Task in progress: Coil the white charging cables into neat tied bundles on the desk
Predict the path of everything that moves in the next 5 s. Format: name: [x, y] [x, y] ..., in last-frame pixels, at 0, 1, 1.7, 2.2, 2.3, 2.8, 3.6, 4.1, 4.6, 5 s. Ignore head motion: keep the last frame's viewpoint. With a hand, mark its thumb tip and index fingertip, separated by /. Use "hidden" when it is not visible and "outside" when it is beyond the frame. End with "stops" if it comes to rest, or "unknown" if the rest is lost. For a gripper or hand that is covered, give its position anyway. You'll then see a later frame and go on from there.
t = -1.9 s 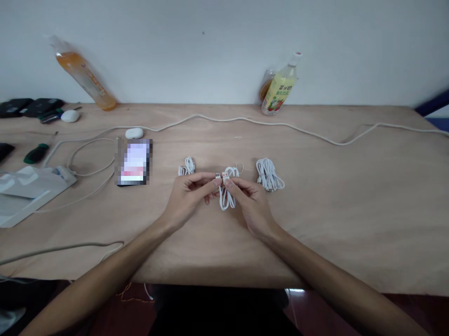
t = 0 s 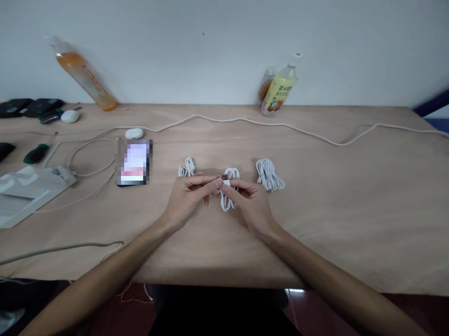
left hand: [223, 183]/[225, 186] [219, 179]/[221, 191] [219, 179]/[223, 191] [222, 183]/[227, 188] [223, 183]/[227, 188] [223, 185]/[228, 187] [223, 184]/[228, 187] [223, 182]/[227, 191] [221, 179]/[223, 194] [222, 179]/[219, 200]

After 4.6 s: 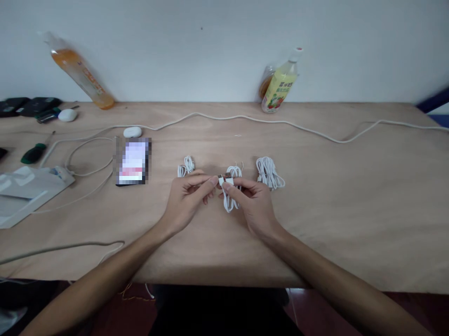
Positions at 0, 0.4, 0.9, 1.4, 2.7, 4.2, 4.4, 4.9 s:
white USB charging cable: [231, 190] [233, 190] [232, 190] [232, 190] [226, 190] [220, 187] [222, 187] [224, 179]
left hand: [221, 178]/[223, 194] [221, 178]/[219, 199] [222, 178]/[222, 196] [220, 179]/[222, 196] [225, 180]/[223, 187] [219, 174]/[227, 186] [222, 174]/[232, 184] [211, 169]/[228, 169]
right hand: [220, 184]/[218, 188] [222, 185]/[219, 188] [220, 184]/[219, 188] [220, 183]/[219, 188] [219, 184]/[211, 197] [229, 180]/[225, 195] [233, 175]/[228, 192] [247, 163]/[240, 179]

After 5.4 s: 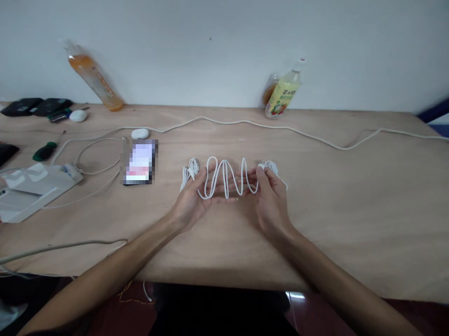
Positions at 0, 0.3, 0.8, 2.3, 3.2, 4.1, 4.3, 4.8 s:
white USB charging cable: [226, 179] [228, 181] [229, 182] [232, 186] [234, 184] [231, 186] [232, 189] [230, 193]
left hand: [208, 167]/[224, 162] [211, 168]/[225, 160] [210, 166]/[224, 155] [219, 173]/[242, 180] [227, 184]/[240, 175] [235, 197]/[242, 170] [238, 203]/[247, 179] [239, 207]/[251, 188]
right hand: [254, 163]/[247, 175] [249, 165]/[247, 173] [245, 163]/[236, 171] [238, 170]/[238, 185] [242, 165]/[241, 178] [238, 172]/[236, 183] [234, 173]/[234, 184] [232, 179]/[235, 192]

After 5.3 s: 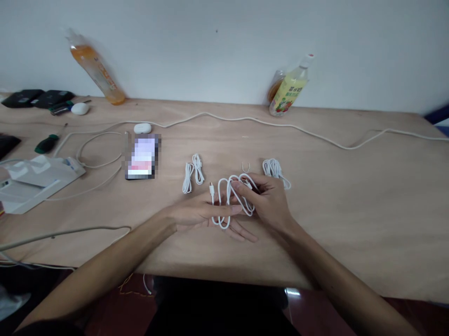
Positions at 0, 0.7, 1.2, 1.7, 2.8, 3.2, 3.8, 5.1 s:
white USB charging cable: [231, 195] [233, 184] [232, 179] [230, 176] [227, 183] [227, 183] [223, 182] [223, 177]
left hand: [248, 211]/[262, 194] [239, 190]/[250, 193] [232, 178]/[243, 182] [225, 173]/[238, 172] [228, 180]/[240, 174] [239, 191]/[241, 169] [238, 194]/[239, 177] [234, 185]/[235, 161]
right hand: [232, 182]/[237, 195] [240, 168]/[242, 183] [251, 158]/[244, 180] [254, 157]/[239, 171] [232, 177]/[232, 177] [231, 177]/[232, 179] [237, 174]/[242, 194] [241, 168]/[237, 185]

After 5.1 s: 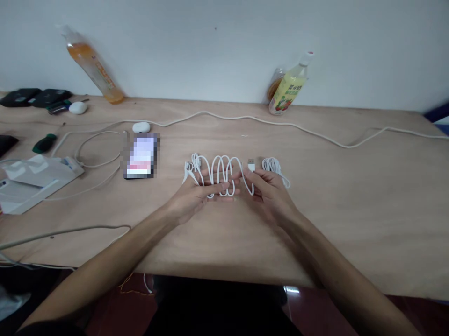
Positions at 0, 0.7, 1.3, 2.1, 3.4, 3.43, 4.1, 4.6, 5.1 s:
left hand: [233, 184]/[234, 160] [232, 183]/[233, 159] [232, 182]/[232, 156] [236, 183]/[234, 156] [236, 184]/[235, 158] [236, 184]/[235, 158] [225, 173]/[236, 166] [222, 173]/[241, 167] [223, 183]/[240, 166]
right hand: [241, 167]/[236, 184] [237, 172]/[239, 182] [238, 175]/[242, 177] [237, 172]/[244, 165] [236, 177]/[234, 176] [236, 177]/[234, 176] [242, 170]/[240, 172] [241, 169]/[242, 176] [231, 178]/[242, 178]

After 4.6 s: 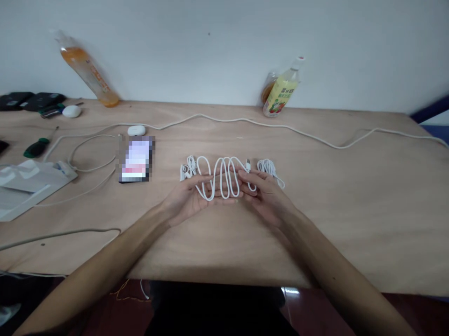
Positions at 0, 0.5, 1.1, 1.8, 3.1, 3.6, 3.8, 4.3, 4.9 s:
left hand: [217, 176]/[236, 169] [218, 186]/[235, 168] [220, 174]/[231, 162] [226, 186]/[217, 180] [222, 177]/[233, 179] [224, 179]/[233, 175] [227, 183]/[235, 178] [221, 177]/[232, 171] [216, 173]/[228, 167]
right hand: [235, 171]/[237, 178] [226, 180]/[237, 180] [230, 173]/[241, 176] [236, 167]/[235, 171] [238, 167]/[240, 176] [237, 167]/[236, 174] [235, 168]/[236, 176] [240, 164]/[243, 173] [245, 160]/[247, 170]

